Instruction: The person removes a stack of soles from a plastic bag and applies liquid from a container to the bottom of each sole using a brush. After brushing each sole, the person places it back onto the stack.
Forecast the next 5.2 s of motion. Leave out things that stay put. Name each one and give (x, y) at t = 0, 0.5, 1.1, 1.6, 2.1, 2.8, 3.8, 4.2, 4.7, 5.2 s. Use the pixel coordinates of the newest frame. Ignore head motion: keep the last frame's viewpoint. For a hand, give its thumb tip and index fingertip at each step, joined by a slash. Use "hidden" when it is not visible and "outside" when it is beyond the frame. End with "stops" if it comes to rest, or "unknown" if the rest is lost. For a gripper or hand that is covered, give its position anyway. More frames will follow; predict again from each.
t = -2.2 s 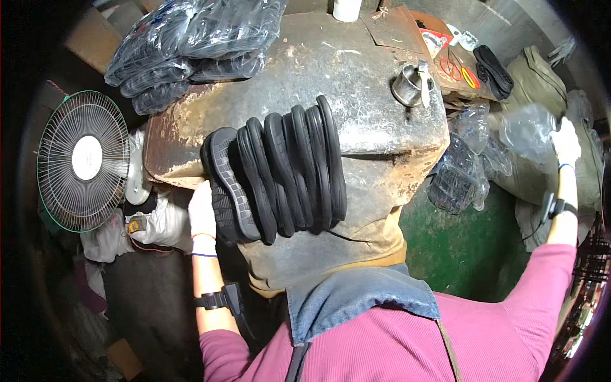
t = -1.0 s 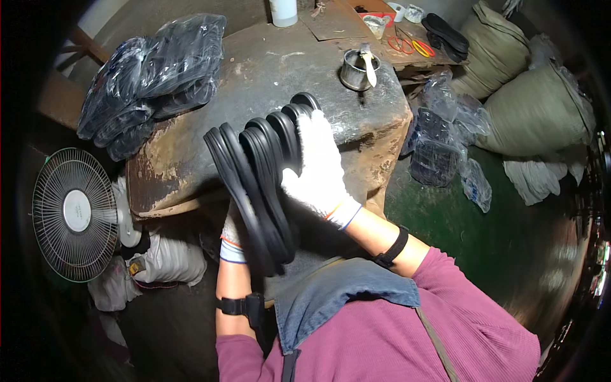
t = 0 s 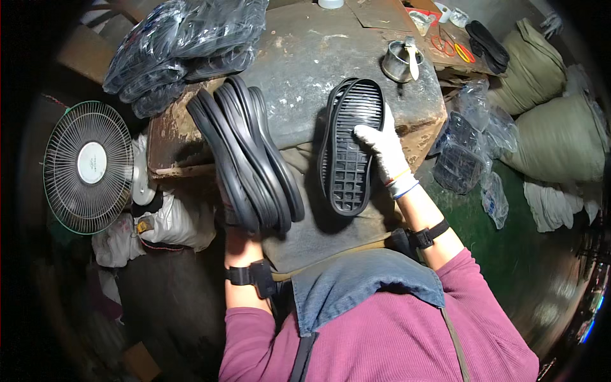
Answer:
stack of black soles: (246, 158) (253, 142) (266, 130) (256, 117) stops
stack of black soles: (348, 148) (303, 142) (317, 125) stops
wooden-handled brush: (412, 58) (412, 58) (406, 60) (405, 46) (398, 50) (342, 29) (332, 157) (361, 63) (328, 57) (324, 79)
black rubber sole: hidden (262, 136) (264, 132) (240, 122) (227, 111) (287, 112) (280, 101) (300, 120) (304, 143) (297, 145)
black rubber sole: (354, 146) (307, 137) (317, 123) stops
left hand: (225, 184)/(241, 167) (255, 130)/(229, 111) (257, 118)/(275, 109) (197, 93)/(209, 74) (219, 126)/(233, 110) (250, 117)/(301, 105) (244, 118)/(269, 105) (266, 129)/(284, 116) (263, 131)/(316, 135) (261, 133)/(315, 130)
right hand: (354, 129)/(370, 101) (310, 120)/(338, 88) (416, 48)/(406, 42) (403, 49)/(403, 45) (407, 54)/(406, 49) (368, 35)/(355, 23) (326, 163)/(320, 151) (349, 66)/(346, 59) (323, 57)/(314, 48) (326, 86)/(321, 75)

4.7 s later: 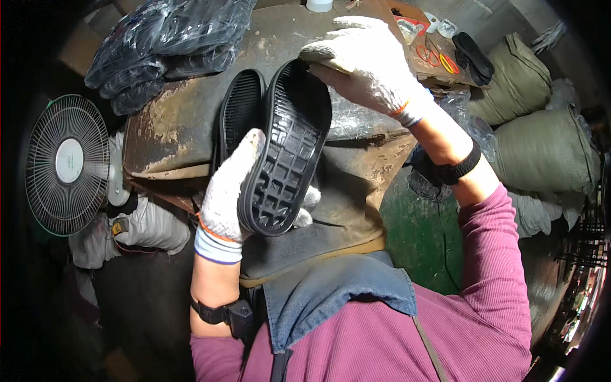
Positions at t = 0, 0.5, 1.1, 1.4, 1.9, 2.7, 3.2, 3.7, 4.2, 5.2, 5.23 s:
wooden-handled brush: (323, 63) (316, 85) (296, 136) (268, 180) (275, 164) (285, 54) (264, 158) (281, 177) (315, 94) (403, 54) (413, 56)
black rubber sole: (289, 148) (281, 150) (270, 139) (254, 115) (231, 114) (258, 157) (246, 146) (168, 129) (253, 183) hidden hidden
left hand: (249, 133)/(301, 141) (246, 134)/(301, 136) (234, 136)/(271, 121) (219, 129)/(253, 110) (190, 139)/(224, 114) (220, 159)/(273, 151) (213, 159)/(236, 140) (133, 167)/(191, 125) (259, 208)/(257, 190) (228, 158)/(215, 159) (235, 154)/(219, 155)
right hand: (317, 62)/(310, 52) (317, 92)/(313, 80) (294, 146)/(289, 132) (279, 192)/(263, 180) (267, 174)/(262, 159) (294, 53)/(288, 41) (265, 168)/(258, 156) (283, 181)/(276, 175) (305, 108)/(300, 96) (406, 64)/(400, 49) (416, 62)/(410, 49)

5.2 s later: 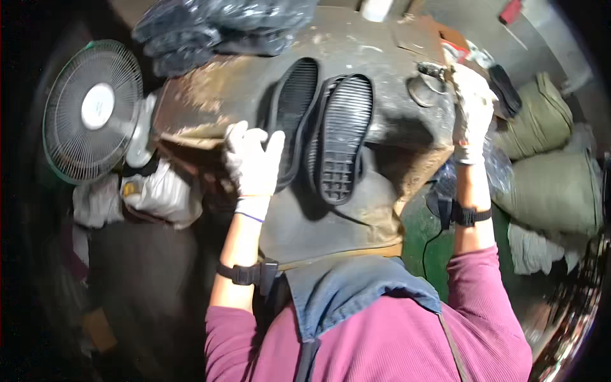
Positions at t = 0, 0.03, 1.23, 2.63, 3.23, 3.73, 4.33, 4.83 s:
wooden-handled brush: (452, 76) (459, 80) (467, 82) (392, 130) (401, 61) (386, 72) (341, 102) (335, 179)
black rubber sole: (291, 122) (291, 122) (282, 79) (338, 103) (339, 134) (327, 131) (317, 125) (277, 104)
left hand: (269, 139)/(256, 137) (276, 136)/(260, 134) (236, 96)/(296, 83) (295, 118)/(315, 113) (283, 124)/(336, 133) (281, 119)/(336, 121) (271, 123)/(315, 109) (221, 106)/(290, 95)
right hand: (454, 85)/(450, 71) (460, 86)/(457, 73) (470, 87)/(465, 82) (386, 131)/(386, 114) (389, 64)/(391, 57) (376, 73)/(377, 67) (334, 111)/(329, 97) (345, 182)/(336, 162)

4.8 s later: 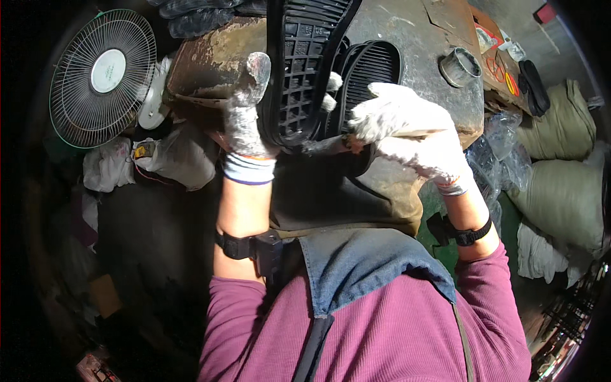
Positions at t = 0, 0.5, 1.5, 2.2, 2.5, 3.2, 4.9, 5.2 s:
wooden-handled brush: (363, 142) (425, 69) (415, 39) (474, 65) (482, 65) (474, 49) (448, 77) (424, 31)
black rubber sole: (304, 57) (332, 86) hidden hidden hidden hidden hidden hidden
black rubber sole: (367, 98) (367, 98) (367, 98) (369, 102) (350, 106) (354, 69) (368, 104) (366, 111)
left hand: (240, 57)/(318, 50) (343, 120)/(345, 94) (282, 129)/(271, 120) (334, 110)/(323, 101) (317, 112)/(308, 101) (307, 64)/(374, 65) (324, 93)/(360, 107) (315, 88)/(371, 108)
right hand: (373, 147)/(365, 125) (398, 74)/(394, 59) (443, 54)/(441, 41) (471, 66)/(470, 64) (487, 67)/(483, 57) (472, 62)/(471, 56) (444, 72)/(446, 64) (421, 36)/(425, 28)

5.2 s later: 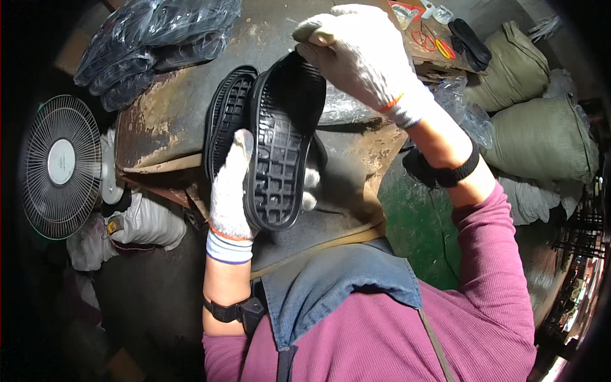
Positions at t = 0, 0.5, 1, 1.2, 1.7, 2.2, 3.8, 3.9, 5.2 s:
wooden-handled brush: (313, 40) (295, 83) (271, 108) (263, 162) (264, 155) (345, 56) (392, 48) (392, 47) (319, 107)
black rubber sole: (284, 141) (265, 138) (263, 134) (246, 119) (221, 123) (270, 142) hidden hidden hidden
black rubber sole: (273, 96) (273, 96) (273, 96) (273, 96) (273, 96) (273, 96) (271, 74) (260, 70) (293, 131)
left hand: (229, 137)/(288, 137) (224, 137)/(277, 123) (222, 136)/(265, 114) (204, 138)/(246, 112) (191, 135)/(216, 109) (265, 169)/(268, 153) (213, 93)/(211, 73) (211, 94)/(207, 74) (256, 124)/(309, 116)
right hand: (312, 46)/(314, 36) (290, 92)/(283, 79) (272, 118)/(264, 106) (267, 173)/(252, 159) (259, 165)/(252, 150) (326, 75)/(321, 65) (393, 48)/(389, 42) (396, 48)/(391, 40) (323, 104)/(314, 95)

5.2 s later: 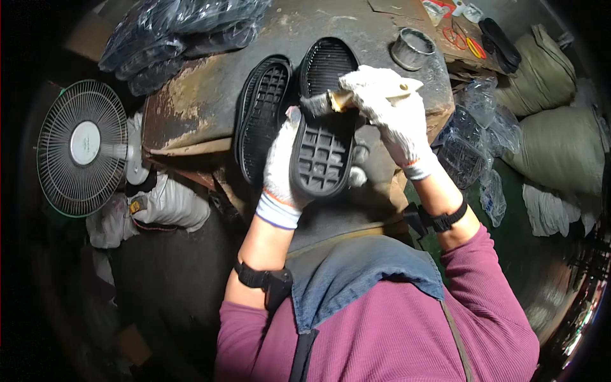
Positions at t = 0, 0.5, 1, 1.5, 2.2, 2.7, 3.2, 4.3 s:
wooden-handled brush: (353, 97) (374, 107) (381, 41) (394, 54) (340, 118) (345, 151) (357, 87) (423, 29)
black rubber sole: (327, 119) (315, 98) (336, 129) (338, 128) (311, 118) (261, 100) (280, 126) hidden
left hand: (288, 111)/(342, 105) (277, 93)/(314, 104) (298, 116)/(339, 130) (301, 109)/(359, 120) (283, 115)/(321, 103) (215, 103)/(274, 91) (302, 139)/(303, 124) (256, 123)/(247, 114)
right hand: (357, 95)/(348, 85) (368, 112)/(360, 100) (369, 48)/(367, 37) (388, 54)/(387, 44) (337, 126)/(331, 113) (349, 155)/(337, 137) (343, 93)/(337, 83) (431, 39)/(422, 22)

